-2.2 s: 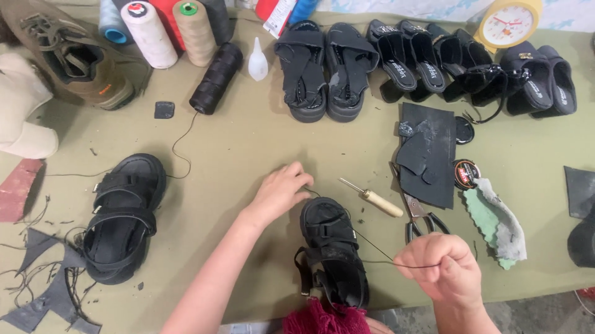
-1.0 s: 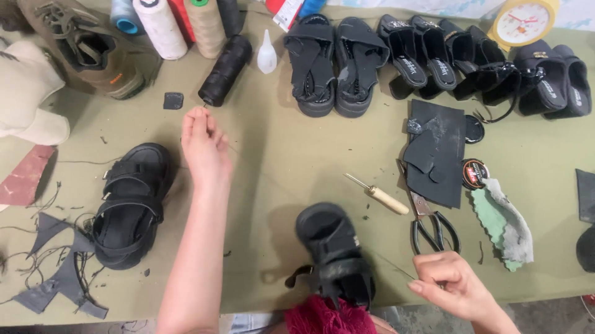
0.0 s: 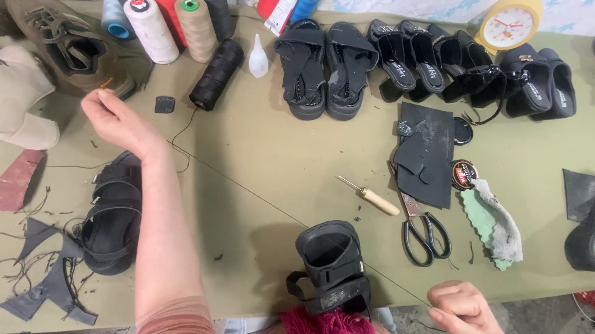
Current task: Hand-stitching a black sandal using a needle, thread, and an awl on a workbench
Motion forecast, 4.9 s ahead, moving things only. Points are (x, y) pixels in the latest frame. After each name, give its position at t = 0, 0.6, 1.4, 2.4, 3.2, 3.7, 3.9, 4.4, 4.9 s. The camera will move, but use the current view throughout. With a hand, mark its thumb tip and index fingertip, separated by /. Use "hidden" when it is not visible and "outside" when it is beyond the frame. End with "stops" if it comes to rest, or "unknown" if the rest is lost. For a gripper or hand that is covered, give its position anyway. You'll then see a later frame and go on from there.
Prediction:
black strapped sandal: (335, 269) (347, 238) (347, 238) (324, 272) (331, 237) (329, 230) (325, 224) (321, 239) (322, 248)
length of black thread: (297, 221) (332, 163) (332, 175) (346, 241) (316, 175) (321, 176) (313, 170) (310, 171) (308, 187)
left hand: (101, 96)/(112, 98) (219, 127)/(194, 91) (310, 175)/(310, 181) (317, 220)/(312, 230) (314, 191)/(295, 168) (318, 201)/(315, 192) (313, 197)/(310, 191) (304, 202)/(307, 191) (307, 215)/(309, 200)
right hand: (428, 310)/(462, 316) (402, 285)/(414, 293) (407, 287)/(393, 303) (388, 250)/(399, 277) (338, 167)/(330, 186) (256, 295)/(278, 257) (269, 300)/(286, 255) (370, 273)/(374, 266) (381, 232)/(377, 225)

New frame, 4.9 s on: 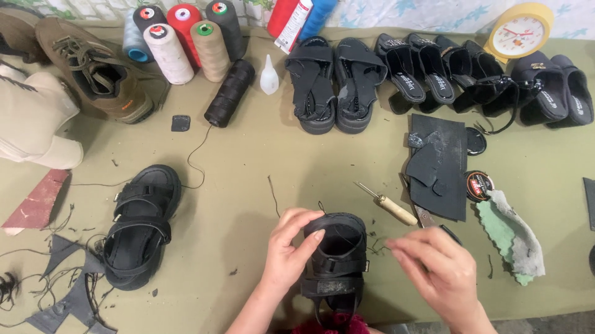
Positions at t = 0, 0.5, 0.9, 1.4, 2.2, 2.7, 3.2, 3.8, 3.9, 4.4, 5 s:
black strapped sandal: (337, 264) (334, 257) (336, 252) (337, 252) (344, 258) (345, 259) (347, 258) (349, 251) (350, 248) (348, 237) (339, 231)
wooden-handled awl: (389, 205) (391, 200) (394, 215) (367, 235) (371, 244) (365, 250) (366, 250) (364, 239) (366, 237) (359, 219) (338, 198)
length of black thread: (322, 206) (334, 195) stops
left hand: (321, 232)/(323, 217) (320, 221)/(320, 208) (319, 218)/(320, 206) (322, 218)/(319, 208) (332, 227)/(329, 216) (334, 232)/(329, 224) (339, 233)/(332, 223) (338, 221)/(333, 213) (342, 220)/(336, 211) (335, 203)/(333, 196) (322, 196)/(309, 187)
right hand: (396, 249)/(392, 242) (397, 215)/(400, 201) (402, 230)/(397, 206) (376, 245)/(371, 227) (373, 254)/(376, 236) (365, 260)/(367, 243) (367, 259)/(371, 241) (367, 247)/(362, 234) (370, 246)/(367, 232) (361, 228)/(366, 215) (337, 204)/(343, 197)

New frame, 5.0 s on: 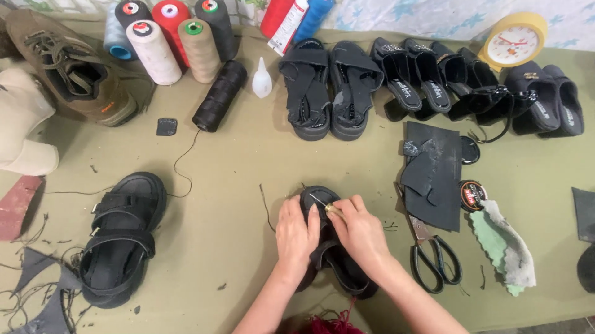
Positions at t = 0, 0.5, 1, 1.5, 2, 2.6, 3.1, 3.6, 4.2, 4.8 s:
black strapped sandal: (332, 243) (330, 236) (333, 230) (337, 232) (352, 242) (348, 245) (349, 244) (353, 242) (357, 241) (364, 242)
wooden-handled awl: (331, 210) (324, 202) (323, 198) (336, 206) (358, 225) (351, 228) (351, 227) (361, 223) (366, 222) (375, 226)
length of black thread: (303, 187) (303, 187) (303, 187) (303, 187) (310, 193) (310, 206) (316, 199) (325, 194) (335, 191) (348, 193)
left hand: (315, 207)/(301, 197) (314, 206)/(301, 197) (310, 204)/(302, 199) (298, 201)/(307, 197) (299, 196)/(306, 200) (298, 217)/(304, 226) (311, 202)/(314, 209) (318, 207)/(320, 198) (315, 199)/(335, 191) (355, 218)/(354, 201)
right hand: (331, 216)/(336, 208) (323, 210)/(330, 203) (324, 201)/(329, 201) (337, 213)/(339, 202) (360, 235)/(361, 219) (354, 236)/(353, 225) (354, 235)/(353, 226) (363, 230)/(360, 220) (372, 228)/(367, 220) (379, 234)/(376, 224)

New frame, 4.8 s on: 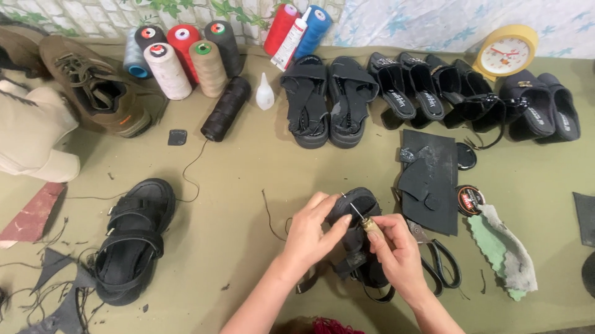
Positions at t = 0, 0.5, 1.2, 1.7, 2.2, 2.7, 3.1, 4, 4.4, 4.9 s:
black strapped sandal: (358, 240) (332, 238) (326, 234) (327, 241) (328, 240) (328, 237) (330, 239) (330, 240) stops
wooden-handled awl: (369, 225) (350, 226) (344, 221) (350, 235) (350, 235) (350, 232) (354, 232) (354, 238) (358, 245) (354, 243)
length of black thread: (342, 194) (328, 184) (328, 184) (332, 190) (327, 189) (339, 185) (332, 186) (342, 182) (351, 191) (359, 184)
left hand: (348, 216)/(347, 202) (325, 213)/(319, 185) (320, 206)/(323, 187) (327, 208)/(328, 188) (327, 210)/(322, 180) (328, 207)/(325, 183) (330, 207)/(325, 186) (334, 209)/(331, 190) (338, 216)/(333, 194) (333, 216)/(330, 198)
right hand: (373, 233)/(371, 224) (354, 237)/(352, 225) (341, 232)/(349, 223) (337, 196)/(337, 186) (332, 192)/(330, 188) (349, 181)/(342, 186) (338, 185)/(336, 188) (346, 174)/(352, 181) (353, 179)/(358, 181) (379, 175)/(364, 166)

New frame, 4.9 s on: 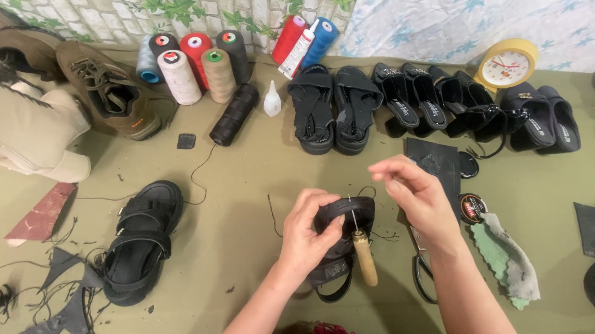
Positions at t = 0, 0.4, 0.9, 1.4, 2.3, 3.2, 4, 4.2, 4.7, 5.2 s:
black strapped sandal: (338, 247) (338, 247) (346, 254) (338, 244) (330, 239) (304, 235) (307, 235) stops
wooden-handled awl: (362, 246) (361, 246) (370, 262) (360, 242) (342, 226) (320, 230) (322, 210) (337, 207) (348, 193) (356, 197)
length of black thread: (366, 188) (356, 196) (357, 204) (366, 194) (377, 233) (377, 233) (293, 196) (298, 199) (287, 193) (281, 189)
left hand: (340, 219)/(338, 202) (338, 219)/(339, 202) (352, 232)/(355, 195) (339, 212)/(343, 191) (316, 202)/(319, 187) (279, 189)/(281, 181) (272, 194)/(278, 182) (275, 192)/(276, 180) (271, 196)/(272, 181) (266, 190)/(264, 189)
right hand: (386, 179)/(372, 171) (361, 197)/(358, 198) (353, 203)/(355, 213) (383, 200)/(384, 201) (338, 234)/(342, 252) (316, 235)/(325, 242) (314, 211)/(337, 223) (333, 208)/(348, 214) (325, 197)/(326, 184) (291, 184)/(288, 188)

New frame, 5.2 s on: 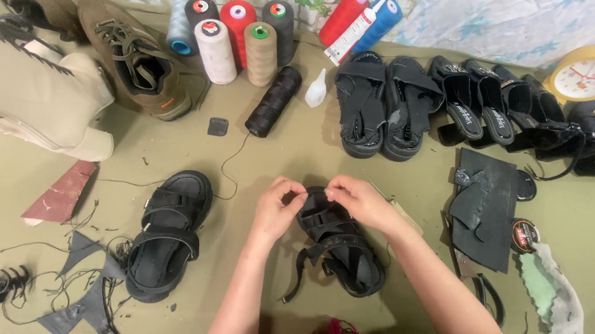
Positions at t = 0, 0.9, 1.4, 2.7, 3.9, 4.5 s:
length of black thread: (317, 192) (333, 175) (312, 191) (344, 183) (333, 184) (332, 189)
left hand: (305, 196)/(304, 195) (307, 195)/(308, 196) (304, 193)/(305, 194) (346, 187)/(346, 187) (330, 179)/(335, 179) (331, 192)/(333, 187)
right hand: (333, 192)/(329, 196) (406, 119)/(394, 108) (322, 196)/(308, 174) (348, 181)/(346, 177) (343, 188)/(339, 187) (343, 193)/(338, 189)

